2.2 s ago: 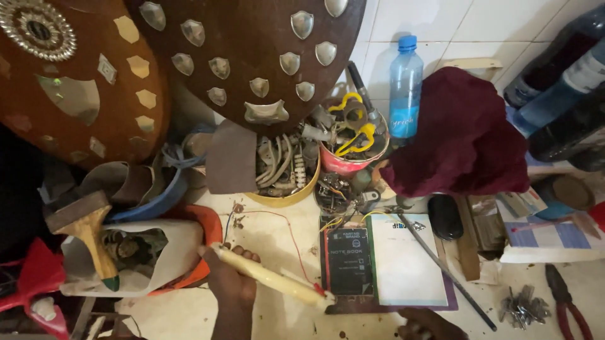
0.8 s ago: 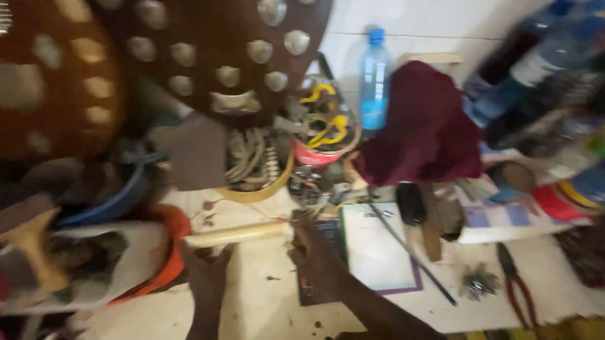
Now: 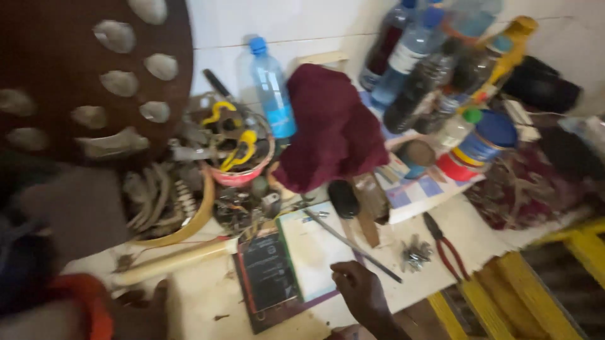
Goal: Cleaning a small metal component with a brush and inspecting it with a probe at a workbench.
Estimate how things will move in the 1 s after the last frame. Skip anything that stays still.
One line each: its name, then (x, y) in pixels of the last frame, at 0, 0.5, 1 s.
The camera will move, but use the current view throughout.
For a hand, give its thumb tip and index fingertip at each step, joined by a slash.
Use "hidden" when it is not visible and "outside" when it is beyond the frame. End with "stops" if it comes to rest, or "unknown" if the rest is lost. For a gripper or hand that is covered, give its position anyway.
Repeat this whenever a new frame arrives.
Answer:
left hand: (180, 271)/(122, 266) (251, 240)/(240, 225) (270, 205)/(270, 193)
right hand: (336, 275)/(332, 268) (337, 286)/(331, 280) (358, 306)/(350, 299)

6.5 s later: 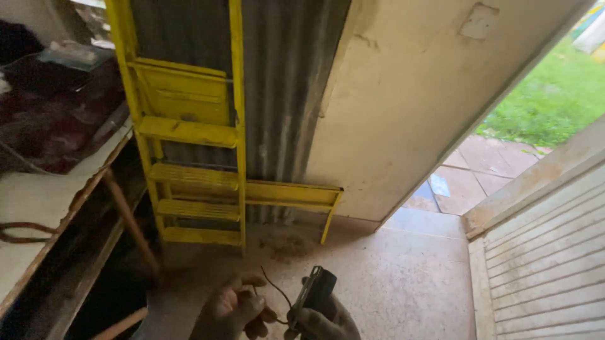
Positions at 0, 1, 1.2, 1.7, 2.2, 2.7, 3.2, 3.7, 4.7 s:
black cylindrical component with metal bracket and two wires: (313, 297) outside outside outside outside outside outside outside outside
left hand: (260, 295)/(266, 287) outside outside outside outside outside outside outside outside
right hand: (302, 306)/(305, 283) outside outside outside outside outside outside outside outside

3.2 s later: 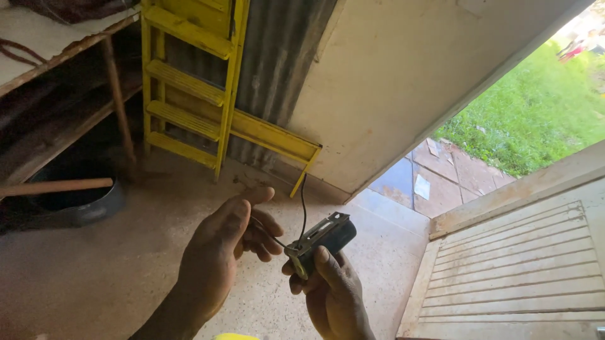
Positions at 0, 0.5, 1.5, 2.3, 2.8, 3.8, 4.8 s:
black cylindrical component with metal bracket and two wires: (321, 244) (289, 240) (281, 246) (300, 238) (289, 236) (289, 239) (278, 247)
left hand: (242, 205)/(272, 195) (241, 234)/(246, 206) (242, 240)/(245, 213) (253, 209)/(266, 187) (252, 210)/(258, 196) (213, 193)/(258, 201) (219, 202)/(234, 212)
right hand: (320, 252)/(303, 251) (283, 246)/(271, 236) (272, 245)/(258, 246) (323, 231)/(292, 222) (309, 231)/(290, 226) (312, 235)/(285, 232) (297, 238)/(278, 237)

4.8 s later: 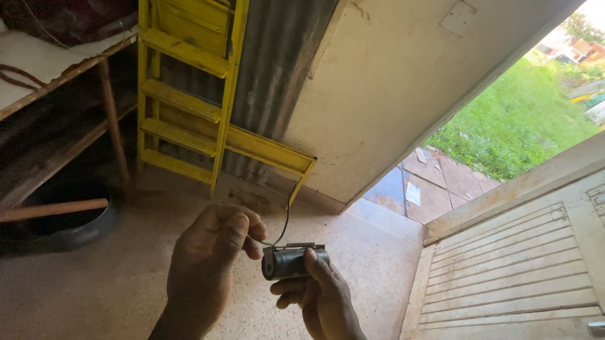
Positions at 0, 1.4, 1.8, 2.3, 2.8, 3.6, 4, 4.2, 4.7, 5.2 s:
black cylindrical component with metal bracket and two wires: (295, 262) (282, 261) (294, 289) (291, 297) (284, 327) (279, 329) (277, 333) (277, 334) (278, 332) (276, 313)
left hand: (242, 221)/(256, 230) (269, 227)/(279, 223) (291, 242)/(292, 244) (280, 240)/(284, 233) (287, 249)/(292, 226) (282, 254)/(299, 218) (284, 260)/(301, 222) (285, 263)/(306, 230) (283, 262)/(306, 235) (268, 240)/(266, 207)
right hand: (310, 251)/(290, 251) (296, 260)/(297, 240) (314, 243)/(309, 239) (315, 243)/(305, 234) (318, 242)/(306, 226) (308, 248)/(309, 227) (302, 254)/(300, 244) (305, 247)/(306, 247) (312, 247)/(312, 245) (324, 246)/(324, 238)

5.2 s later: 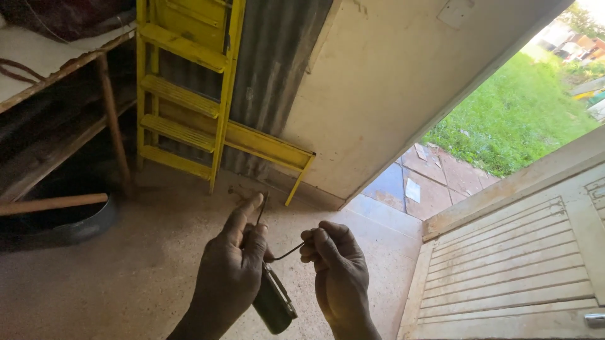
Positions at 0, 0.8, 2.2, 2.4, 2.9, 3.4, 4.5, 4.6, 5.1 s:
black cylindrical component with metal bracket and two wires: (272, 299) (261, 273) (307, 240) (307, 238) (317, 252) (311, 264) (462, 255) (484, 249) (510, 244)
left hand: (264, 229)/(262, 196) (247, 218)/(242, 190) (295, 231)/(269, 181) (296, 220)/(295, 205) (333, 248)/(332, 228) (315, 232)/(323, 243) (452, 239)/(453, 242) (470, 235)/(474, 236) (497, 226)/(493, 234)
right hand: (320, 235)/(320, 228) (258, 291)/(248, 256) (332, 236)/(319, 219) (333, 231)/(312, 226) (335, 233)/(298, 242) (326, 251)/(303, 251) (479, 266)/(469, 262) (489, 265)/(489, 258) (531, 242)/(513, 241)

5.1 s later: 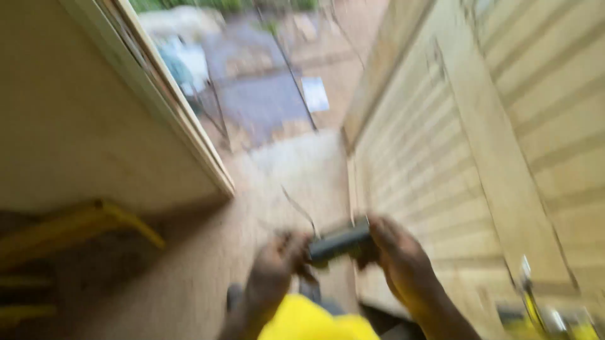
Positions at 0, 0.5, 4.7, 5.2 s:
black cylindrical component with metal bracket and two wires: (338, 244) (331, 202) hidden hidden
left hand: (302, 231)/(310, 238) (306, 207)/(304, 180) unknown
right hand: (369, 219)/(352, 216) (349, 216)/(342, 192) outside unknown

